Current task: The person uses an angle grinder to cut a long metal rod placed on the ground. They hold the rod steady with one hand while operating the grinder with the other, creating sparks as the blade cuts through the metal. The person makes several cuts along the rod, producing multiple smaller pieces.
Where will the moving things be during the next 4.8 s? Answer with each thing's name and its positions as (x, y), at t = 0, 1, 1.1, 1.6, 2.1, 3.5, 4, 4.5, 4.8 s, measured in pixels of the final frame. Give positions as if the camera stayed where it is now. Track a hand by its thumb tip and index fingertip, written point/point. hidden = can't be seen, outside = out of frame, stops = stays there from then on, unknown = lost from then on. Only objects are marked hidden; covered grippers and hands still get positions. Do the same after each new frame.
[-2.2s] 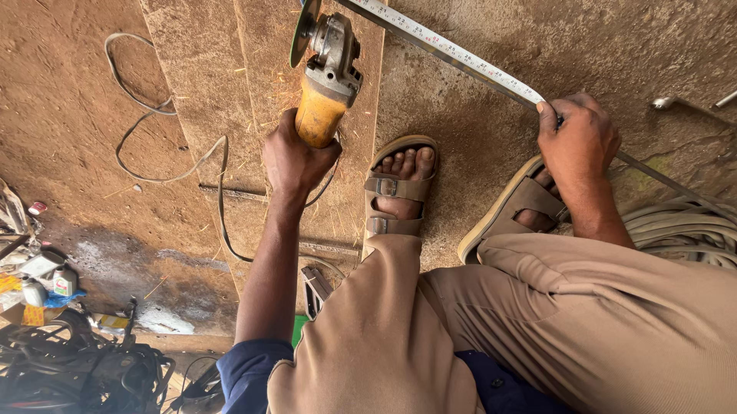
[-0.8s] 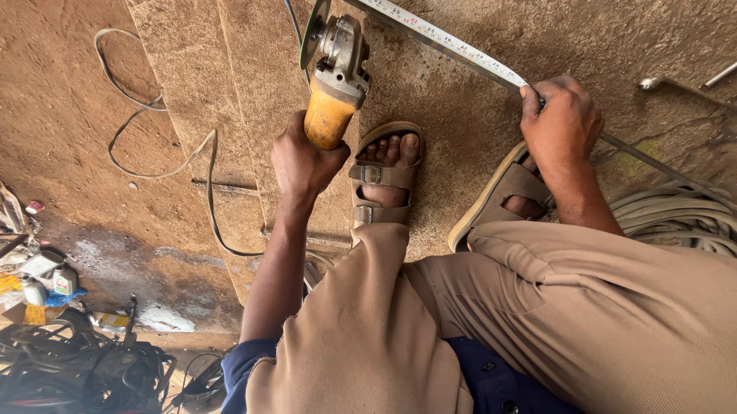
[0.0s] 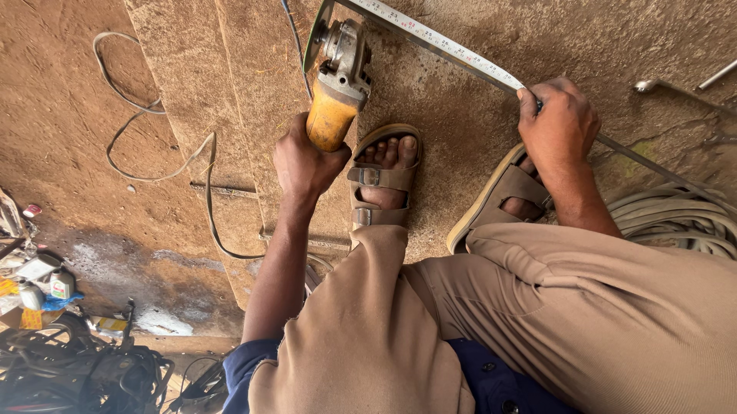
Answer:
yellow angle grinder: (337, 92) (339, 92) (339, 92) (323, 88) (341, 86) (347, 82) (349, 80) (352, 83) (349, 86)
blue tape measure: (470, 58) (480, 57) (483, 59) (507, 48) (509, 22) (490, 20) (491, 18) (496, 22) (501, 16)
left hand: (338, 143)/(312, 117) (340, 146)/(313, 120) (340, 145)/(314, 121) (335, 141)/(310, 122) (345, 139)/(320, 115) (347, 136)/(319, 111) (353, 137)/(319, 110) (358, 138)/(332, 114) (355, 138)/(328, 116)
right hand: (523, 96)/(531, 97) (527, 93)/(535, 96) (527, 92)/(535, 93) (527, 90)/(532, 91) (526, 88)/(534, 84) (526, 84)/(535, 83) (527, 85)/(536, 84) (527, 85)/(537, 85) (526, 79)/(535, 80)

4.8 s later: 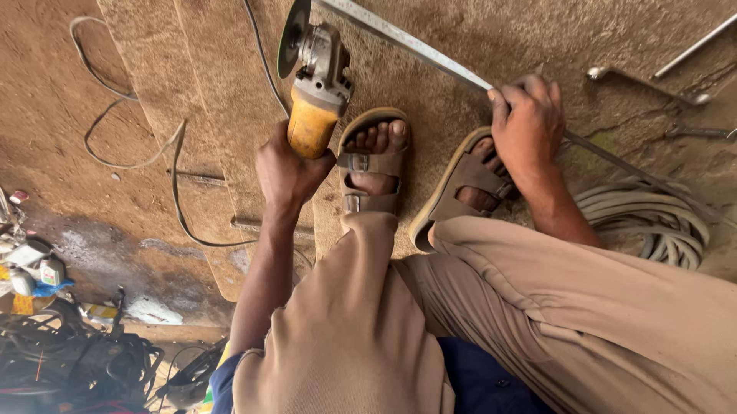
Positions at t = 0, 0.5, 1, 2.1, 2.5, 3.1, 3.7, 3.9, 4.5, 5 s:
yellow angle grinder: (318, 95) (332, 95) (333, 91) (332, 86) (311, 87) (284, 105) (262, 101) (230, 111) (138, 137) (207, 117)
long metal rod: (484, 92) (496, 99) (497, 95) (501, 89) (509, 90) (497, 94) (497, 94) (493, 114) (497, 112) (518, 96)
blue tape measure: (438, 58) (439, 56) (437, 52) (435, 48) (438, 42) (571, 63) (653, 78) stops
left hand: (323, 147)/(298, 124) (334, 149)/(307, 122) (334, 147)/(306, 119) (343, 145)/(310, 114) (333, 141)/(301, 124) (311, 160)/(281, 142) (306, 158)/(280, 140) (284, 164)/(257, 151) (207, 172)/(183, 164) (246, 166)/(226, 151)
right hand: (492, 94)/(502, 95) (482, 90)/(490, 88) (480, 88)/(491, 87) (481, 80)/(492, 81) (489, 77)/(496, 78) (527, 33)/(523, 35) (504, 96)/(532, 77) (487, 120)/(497, 106) (640, 215)/(649, 202) (623, 173)/(639, 165)

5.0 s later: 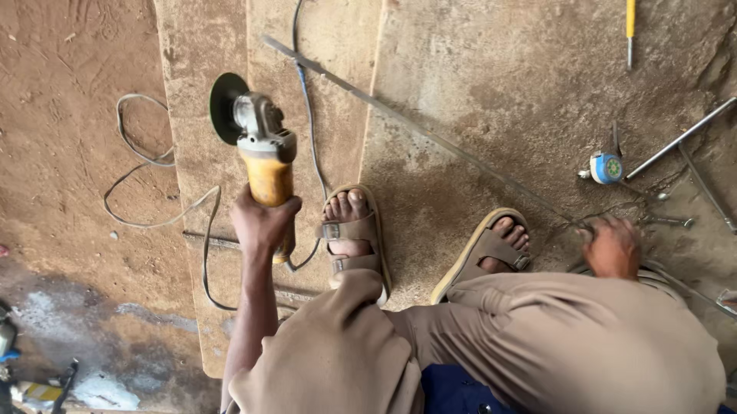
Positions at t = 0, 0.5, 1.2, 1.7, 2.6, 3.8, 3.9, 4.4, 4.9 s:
yellow angle grinder: (266, 155) (292, 156) (315, 150) (317, 146) (316, 144) (313, 144) (313, 144) (316, 138) (315, 135)
left hand: (294, 201)/(270, 188) (302, 204)/(281, 188) (316, 192)/(290, 177) (318, 190)/(293, 172) (314, 192)/(292, 175) (315, 188)/(292, 171) (315, 189)/(292, 171) (314, 183)/(292, 166) (315, 183)/(290, 163)
right hand: (580, 232)/(589, 227) (568, 212)/(577, 205) (492, 178)/(498, 166) (494, 179)/(500, 167) (496, 181)/(498, 168) (492, 175)/(494, 165) stops

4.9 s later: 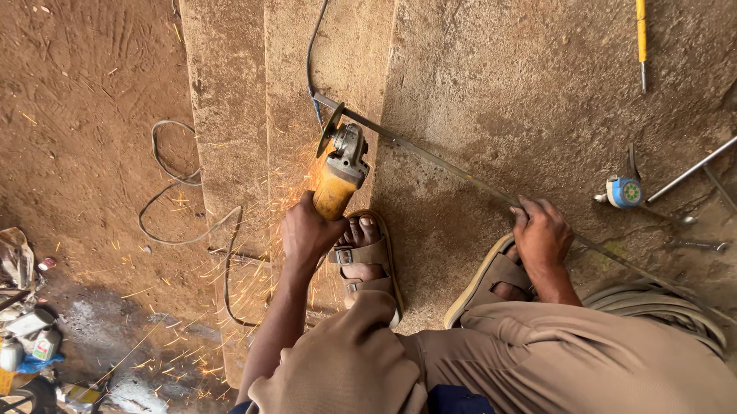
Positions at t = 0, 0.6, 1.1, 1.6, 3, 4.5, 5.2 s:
long metal rod: (512, 202) (515, 204) (516, 203) (516, 201) (511, 198) (523, 206) (500, 189)
right hand: (519, 210)/(521, 198) (519, 210)/(522, 200) (521, 210)/(524, 199) (521, 210)/(524, 198) (519, 207)/(520, 195) (517, 210)/(519, 198) (499, 192)/(504, 184)

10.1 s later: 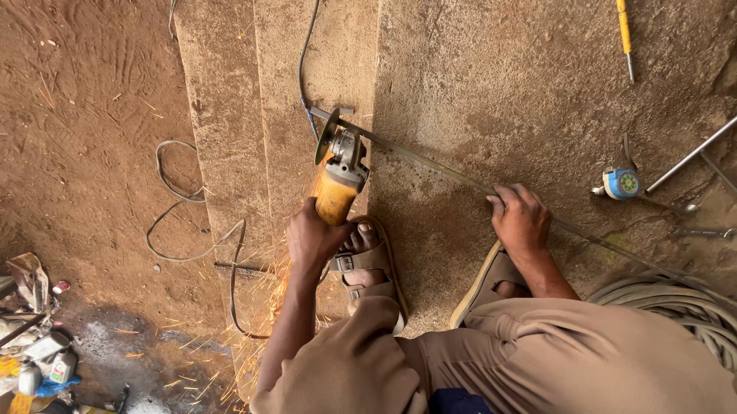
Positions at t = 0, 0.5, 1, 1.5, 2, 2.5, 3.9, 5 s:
right hand: (493, 198)/(498, 190) (494, 197)/(499, 188) (494, 197)/(499, 188) (494, 199)/(499, 190) (495, 197)/(500, 189) (495, 198)/(500, 188) (473, 189)/(480, 179) (481, 194)/(486, 180)

